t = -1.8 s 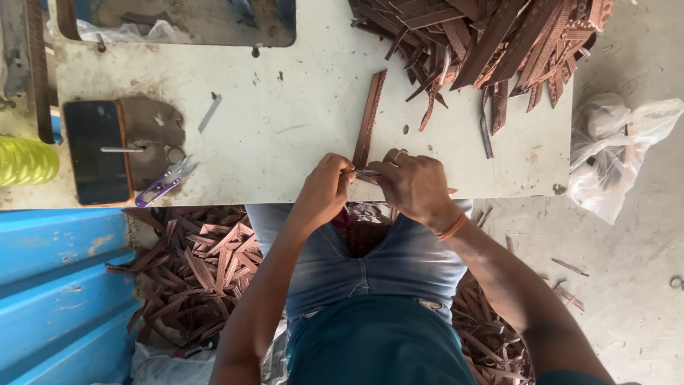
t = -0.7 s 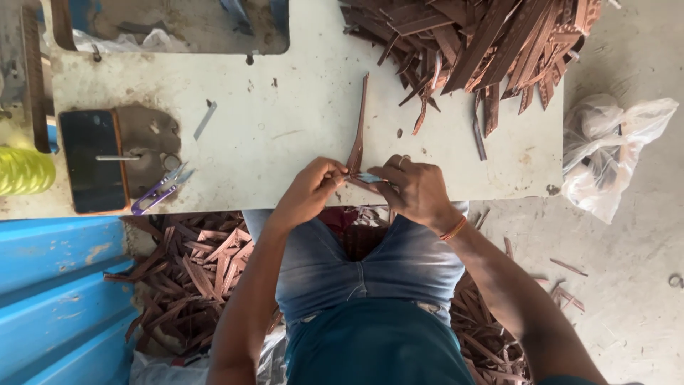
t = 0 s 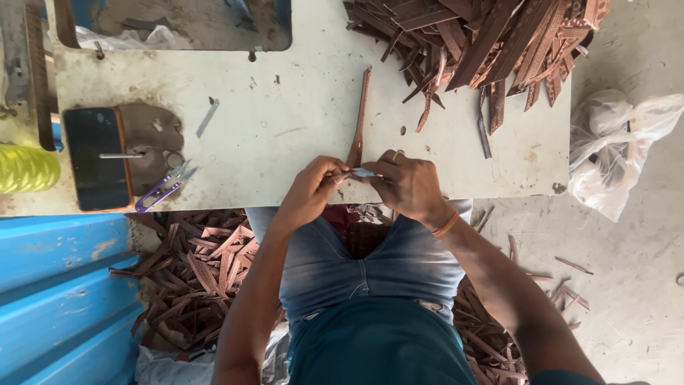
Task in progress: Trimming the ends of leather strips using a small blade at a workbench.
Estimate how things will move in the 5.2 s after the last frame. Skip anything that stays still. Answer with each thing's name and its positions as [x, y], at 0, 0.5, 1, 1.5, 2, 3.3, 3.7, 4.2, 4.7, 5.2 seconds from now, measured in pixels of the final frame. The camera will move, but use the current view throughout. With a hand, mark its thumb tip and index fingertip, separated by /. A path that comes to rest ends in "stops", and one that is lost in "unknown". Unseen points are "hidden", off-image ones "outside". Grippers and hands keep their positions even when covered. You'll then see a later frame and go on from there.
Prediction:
dark green thread snips: [364, 172] [364, 176] [399, 179] [433, 176] hidden [373, 220] [431, 202] [427, 207] [393, 200] [412, 172]
brown V-shaped leather strap: [357, 148] [359, 150] [358, 155] [421, 157] [216, 304] hidden hidden hidden hidden hidden
brown V-shaped leather strap: hidden hidden hidden hidden hidden [318, 166] [352, 202] [321, 130] [318, 159] [342, 145]
left hand: [340, 176]/[341, 174] [341, 172]/[345, 171] [337, 171]/[339, 173] [287, 192]/[292, 194] [362, 216]/[360, 209] [340, 195]/[345, 186] [335, 185]/[339, 186] [315, 140]/[325, 144] [324, 174]/[337, 167] [341, 168]/[338, 160]
right hand: [366, 178]/[365, 171] [369, 184]/[366, 172] [378, 185]/[391, 158] [433, 181]/[434, 182] [320, 248]/[302, 224] [371, 217]/[366, 199] [409, 192]/[410, 179] [418, 195]/[420, 181] [378, 196]/[382, 173] [392, 171]/[402, 156]

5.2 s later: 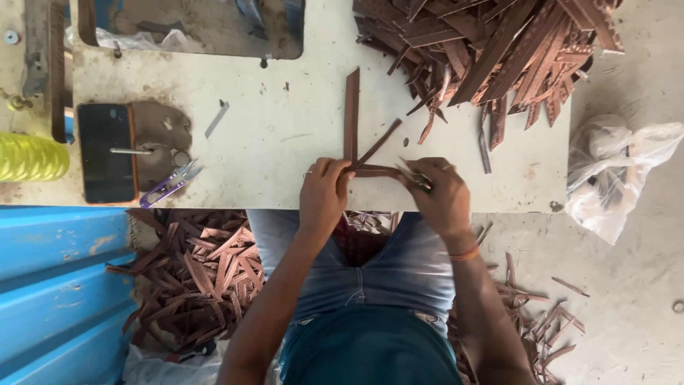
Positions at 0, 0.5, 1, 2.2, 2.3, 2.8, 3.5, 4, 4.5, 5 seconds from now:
dark green thread snips: [418, 180] [392, 155] [404, 144] [384, 179] [377, 175] [371, 173] [374, 173] [371, 172] [388, 177] [376, 183]
brown V-shaped leather strap: [352, 150] [353, 151] [351, 149] [365, 150] [366, 148] [363, 150] [365, 150] [366, 152] [372, 153] [363, 150]
left hand: [349, 172]/[346, 164] [351, 176]/[348, 170] [352, 176]/[349, 169] [357, 171]/[355, 173] [358, 170]/[355, 172] [358, 170]/[355, 172] [358, 172]/[353, 172] [358, 174]/[354, 173] [354, 177]/[350, 178] [350, 174]/[348, 176]
right hand: [399, 178]/[409, 164] [379, 154]/[388, 143] [387, 147]/[397, 130] [386, 182]/[385, 168] [384, 180]/[381, 169] [383, 177]/[378, 169] [387, 176]/[380, 171] [372, 175]/[379, 175] [382, 181]/[387, 162] [377, 186]/[379, 170]

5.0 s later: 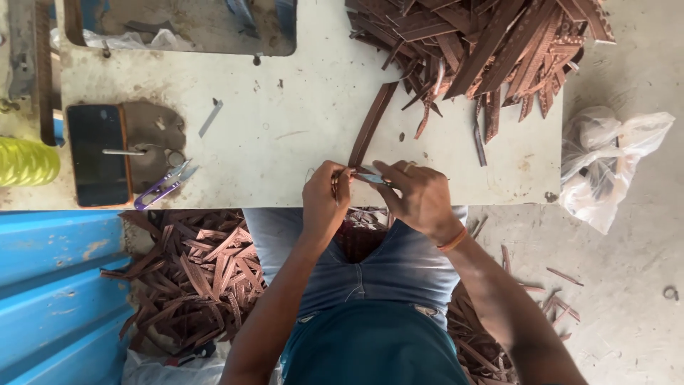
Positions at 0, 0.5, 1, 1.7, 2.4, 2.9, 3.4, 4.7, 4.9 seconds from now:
left hand: [348, 171]/[345, 173] [345, 170]/[346, 173] [345, 172]/[344, 173] [344, 175]/[344, 175] [338, 181]/[342, 183] [367, 176]/[355, 169] [353, 176]/[348, 175] [349, 175]/[346, 175] [346, 175]/[344, 173]
right hand: [375, 182]/[376, 166] [372, 176]/[373, 170] [373, 175]/[374, 168] [366, 173]/[370, 172] [375, 176]/[380, 161] [377, 179]/[379, 160] [379, 177]/[382, 158] [371, 181]/[369, 178] [375, 181]/[375, 176]

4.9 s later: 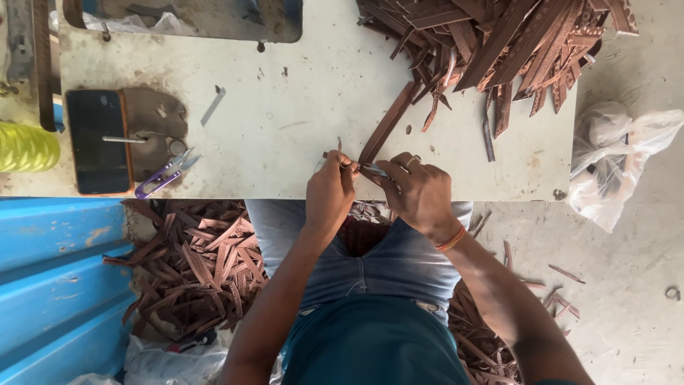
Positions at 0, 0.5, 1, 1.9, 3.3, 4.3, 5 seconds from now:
dark green thread snips: [375, 170] [369, 168] [391, 173] [582, 5] [381, 195] [365, 147] [386, 151]
brown V-shaped leather strap: hidden hidden hidden hidden [305, 149] [344, 126] [352, 134]
left hand: [349, 166]/[347, 164] [357, 167]/[350, 169] [340, 187]/[334, 188] [366, 210]/[360, 201] [294, 163]/[296, 152] [351, 163]/[336, 145] [356, 165]/[346, 150]
right hand: [379, 172]/[379, 167] [376, 170]/[374, 164] [380, 179]/[391, 161] [561, 26]/[589, 6] [378, 196]/[371, 179] [354, 156]/[357, 121] [385, 154]/[381, 130]

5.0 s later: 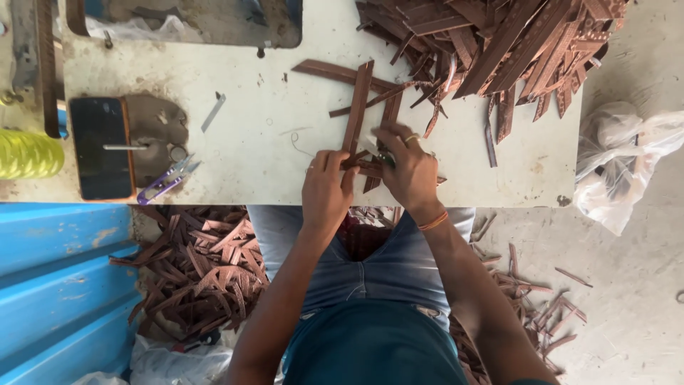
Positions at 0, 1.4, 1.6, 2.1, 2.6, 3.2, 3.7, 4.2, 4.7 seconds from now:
dark green thread snips: [385, 154] [370, 168] [370, 167] [370, 167] [375, 167] [366, 162] [371, 163] [365, 165] [361, 163]
right hand: [385, 157]/[380, 134] [379, 173]/[377, 166] [378, 171]/[376, 166] [373, 172]/[373, 165] [379, 168]/[375, 163] [379, 166]/[372, 158] [379, 166]/[376, 158] [381, 164]/[371, 163] [365, 164]/[370, 162]

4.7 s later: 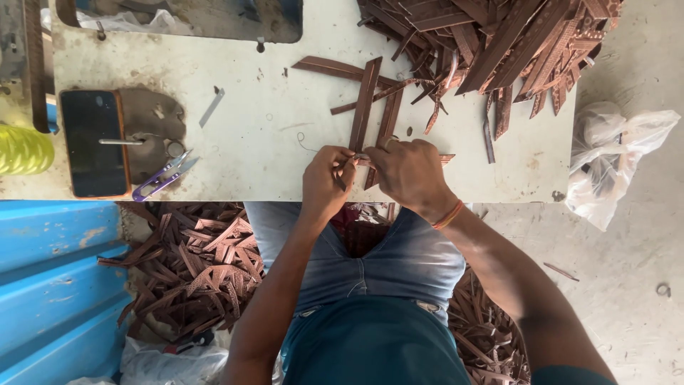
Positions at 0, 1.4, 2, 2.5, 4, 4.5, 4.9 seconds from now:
dark green thread snips: [363, 157] [389, 158] [389, 168] [364, 162] [403, 141] [362, 160] [352, 160]
brown V-shaped leather strap: [358, 134] [362, 142] [355, 132] [352, 136] [324, 143] [345, 133] [342, 135]
left hand: [352, 160]/[348, 156] [338, 158]/[335, 160] [344, 155]/[341, 151] [346, 157]/[345, 158] [304, 151]/[303, 151] [335, 166]/[330, 159] [331, 163]/[326, 159]
right hand: [368, 159]/[372, 156] [369, 158]/[385, 136] [376, 167]/[386, 144] [366, 167]/[365, 153] [389, 152]/[398, 137] [359, 168]/[364, 147] [353, 168]/[353, 153]

